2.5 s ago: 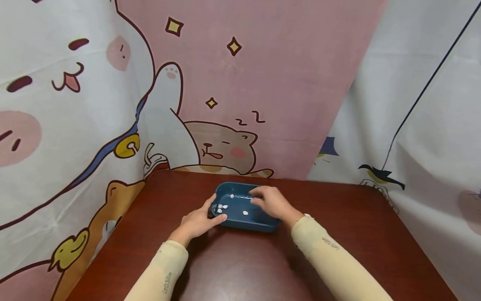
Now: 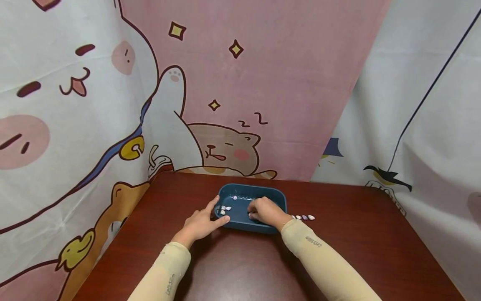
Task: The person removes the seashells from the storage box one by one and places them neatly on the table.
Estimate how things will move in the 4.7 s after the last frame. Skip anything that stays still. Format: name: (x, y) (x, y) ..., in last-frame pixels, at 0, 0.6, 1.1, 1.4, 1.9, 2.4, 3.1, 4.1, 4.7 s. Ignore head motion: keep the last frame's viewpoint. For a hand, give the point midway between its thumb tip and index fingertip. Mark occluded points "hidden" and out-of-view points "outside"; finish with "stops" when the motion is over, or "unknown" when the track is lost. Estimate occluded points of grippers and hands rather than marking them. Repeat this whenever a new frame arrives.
small white seashell: (250, 215) (253, 210) (255, 206) (257, 203) (323, 213) (317, 218) stops
right hand: (253, 216) (252, 216) (252, 219) (262, 204) (327, 214) (322, 217) (242, 209) (236, 212) (326, 204)

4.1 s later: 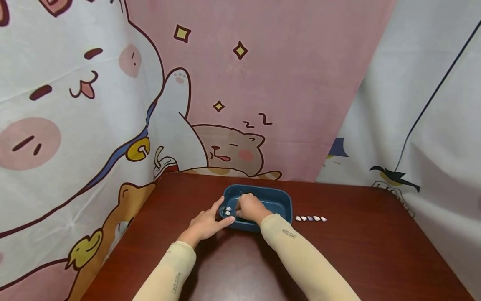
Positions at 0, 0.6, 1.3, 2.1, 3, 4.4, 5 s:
right hand: (241, 213) (332, 205) (335, 220) (312, 194) (233, 211) (234, 212) (243, 212)

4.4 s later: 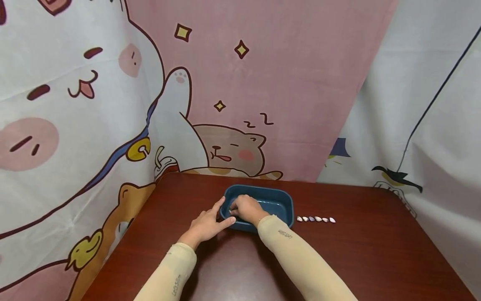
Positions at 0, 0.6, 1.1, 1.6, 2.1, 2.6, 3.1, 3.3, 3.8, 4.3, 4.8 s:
right hand: (235, 213) (244, 213) (246, 211) (286, 196) (317, 204) (326, 215) (326, 215) (329, 212) (332, 216) (336, 217) (334, 221)

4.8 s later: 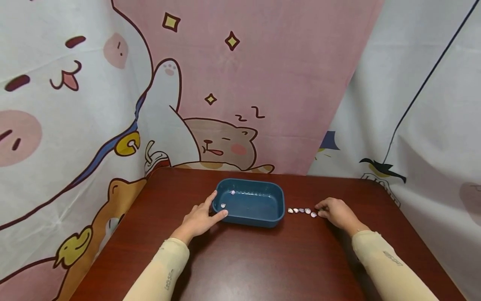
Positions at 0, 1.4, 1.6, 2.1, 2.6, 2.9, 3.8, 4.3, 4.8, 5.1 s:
small pinkish-purple seashell: (233, 192) (233, 192) (233, 192) (233, 192) (233, 192) (233, 192) (232, 192) (242, 188) (253, 183) (324, 193)
right hand: (323, 212) (319, 213) (318, 216) (318, 213) (288, 204) (286, 205) (234, 194) (233, 197) (259, 186) (327, 195)

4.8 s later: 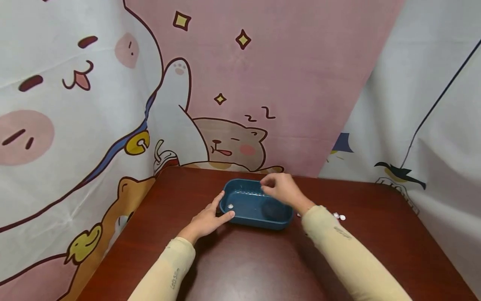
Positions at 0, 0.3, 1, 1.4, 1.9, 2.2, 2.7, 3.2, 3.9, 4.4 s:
cream-white seashell: (231, 206) (231, 206) (231, 206) (231, 206) (231, 206) (231, 206) hidden hidden hidden (294, 184)
small pinkish-purple seashell: (262, 186) (337, 198) (350, 219) (349, 218) (349, 219) (349, 219) (349, 219) (349, 219) (349, 219) hidden
right hand: (268, 188) (339, 200) (355, 217) (354, 217) (345, 198) (280, 199) (234, 211) (232, 212) (235, 214) (300, 187)

